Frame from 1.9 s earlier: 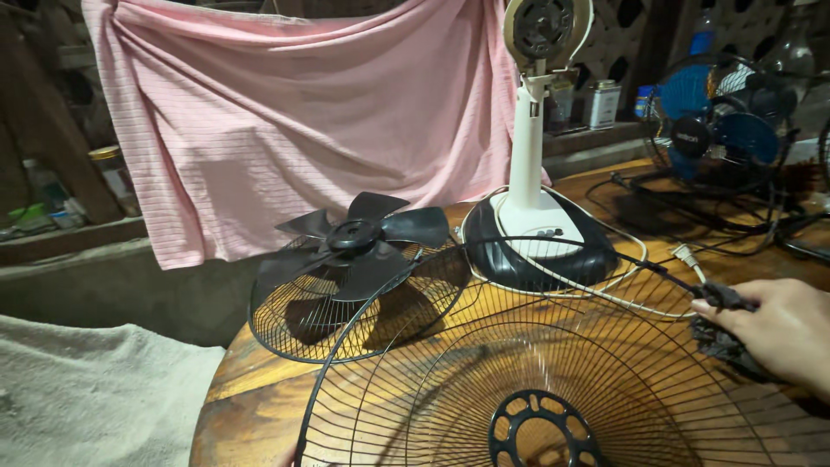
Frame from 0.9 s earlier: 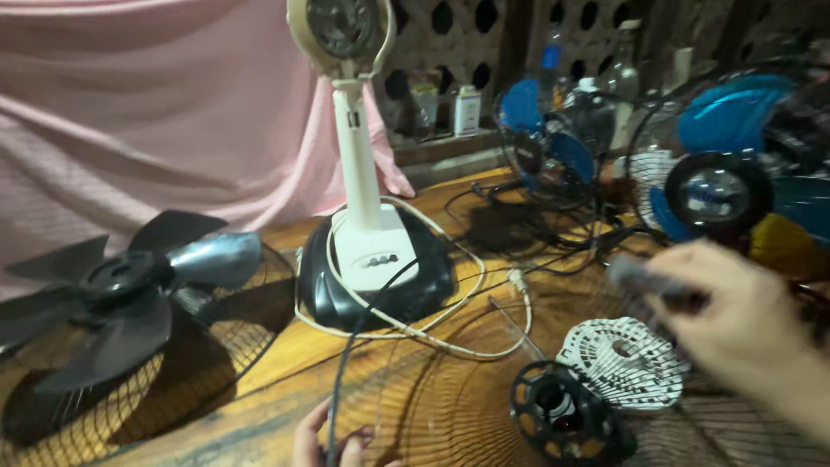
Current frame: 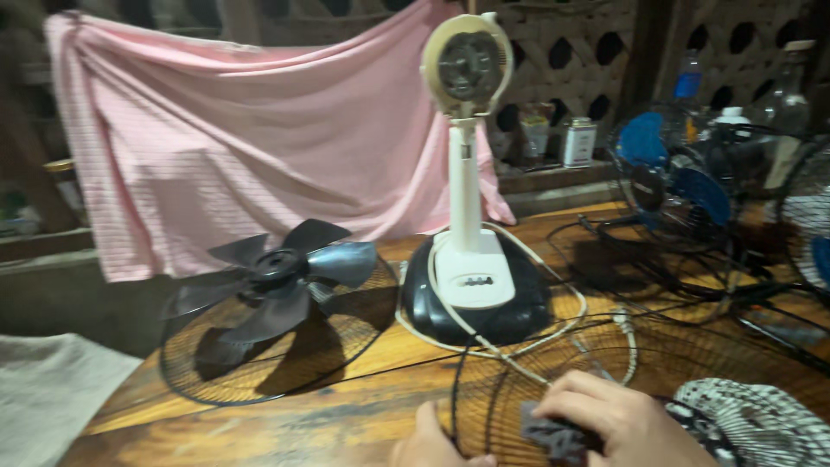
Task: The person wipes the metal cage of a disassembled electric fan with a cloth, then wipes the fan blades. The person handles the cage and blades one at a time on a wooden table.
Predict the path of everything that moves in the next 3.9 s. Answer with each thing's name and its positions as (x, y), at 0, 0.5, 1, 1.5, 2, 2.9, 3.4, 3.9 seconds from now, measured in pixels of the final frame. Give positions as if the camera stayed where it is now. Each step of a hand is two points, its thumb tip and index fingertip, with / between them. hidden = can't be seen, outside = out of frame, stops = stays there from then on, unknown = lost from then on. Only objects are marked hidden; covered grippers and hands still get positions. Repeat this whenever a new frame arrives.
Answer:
black wire fan cage with open ring hub: (661, 415) (611, 421) (539, 429) stops
dark gray cloth: (555, 433) (340, 464) (189, 309) (198, 316) (339, 379) (381, 395) (454, 411) (440, 380)
left hand: (482, 455)/(428, 400) (398, 369)/(410, 381) (217, 178)/(272, 212) (200, 164)/(252, 192) (283, 235)/(298, 253) (278, 326)/(270, 351) (295, 312)/(298, 330) (301, 312)/(304, 318)
right hand: (570, 450)/(547, 417) outside/(332, 434) (281, 413)/(291, 382) (299, 408)/(318, 382) (328, 352)/(325, 358) (404, 364)/(359, 384) (464, 391)/(442, 398) (451, 355)/(427, 354)

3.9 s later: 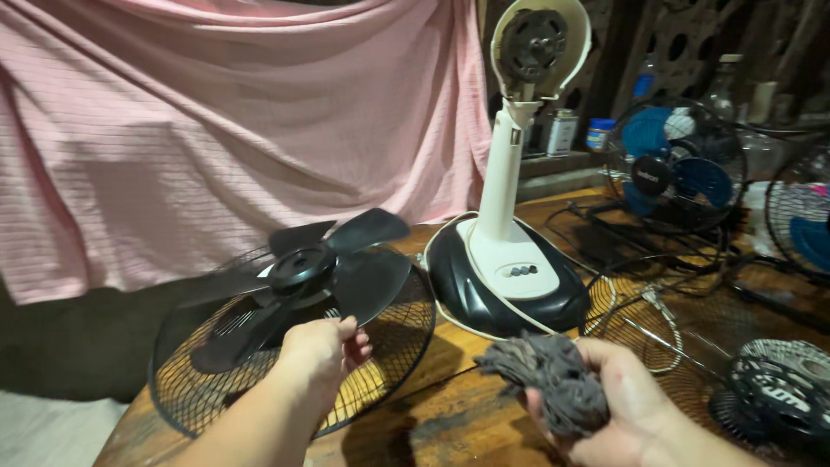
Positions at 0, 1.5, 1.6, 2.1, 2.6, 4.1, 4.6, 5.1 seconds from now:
dark gray cloth: (551, 376) (563, 434) (554, 394) outside outside outside outside outside
black five-blade fan propeller: (302, 271) outside outside outside outside outside outside outside
left hand: (351, 319)/(355, 326) outside outside outside outside outside outside outside
right hand: (560, 349)/(528, 351) (538, 441)/(546, 422) (534, 427)/(541, 390) outside outside outside outside outside

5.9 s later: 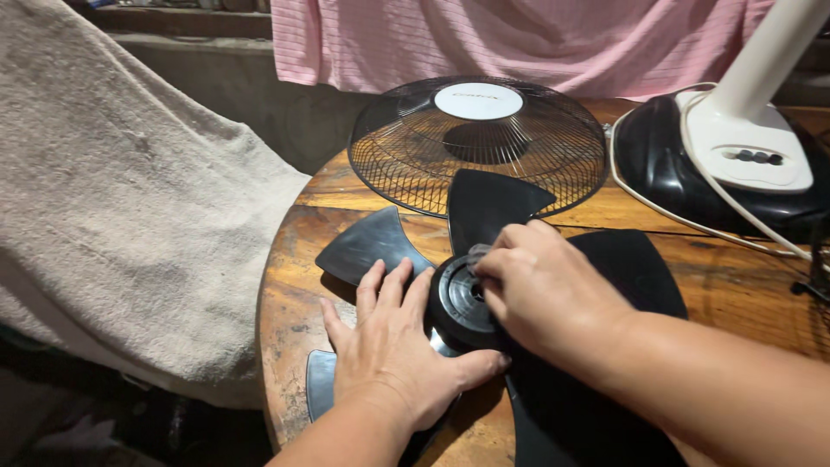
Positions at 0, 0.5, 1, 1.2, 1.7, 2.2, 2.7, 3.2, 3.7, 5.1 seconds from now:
dark gray cloth: (480, 259) (463, 287) (482, 249) (475, 253) (456, 265) (538, 258) (536, 267) (523, 278) (520, 275) (537, 273)
black five-blade fan propeller: (475, 296) (469, 300) (473, 293) (470, 300) (470, 298) (454, 276) (469, 279) (465, 275) (461, 277) (461, 281)
left hand: (502, 366)/(422, 260) (494, 365)/(421, 258) (502, 367)/(420, 260) (499, 366)/(419, 260) (493, 363)/(420, 259) (491, 313)/(388, 261) (510, 300)/(489, 235) (509, 283)/(462, 230) (507, 281)/(457, 234) (512, 286)/(461, 233)
right hand: (484, 292)/(477, 277) (482, 327)/(463, 303) (473, 256)/(471, 236) (451, 259)/(449, 248) (464, 301)/(457, 282) (543, 259)/(534, 247) (537, 305)/(533, 275) (522, 302)/(514, 281) (523, 305)/(511, 287) (539, 277)/(536, 258)

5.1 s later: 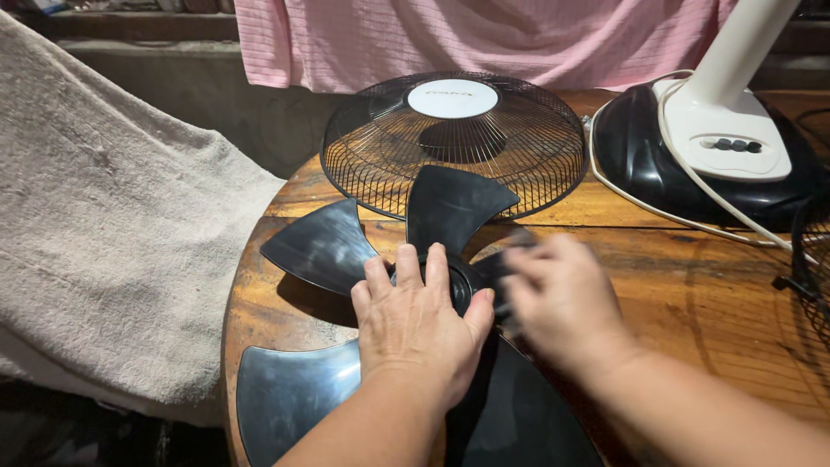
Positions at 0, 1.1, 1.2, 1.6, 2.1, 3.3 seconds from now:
dark gray cloth: (514, 275) (487, 274) (490, 286) (586, 334) (556, 264) (557, 315)
right hand: (515, 279)/(512, 259) (495, 317)/(481, 297) (505, 326)/(488, 304) (576, 338)/(573, 311) (549, 269)/(550, 254) (558, 325)/(540, 298)

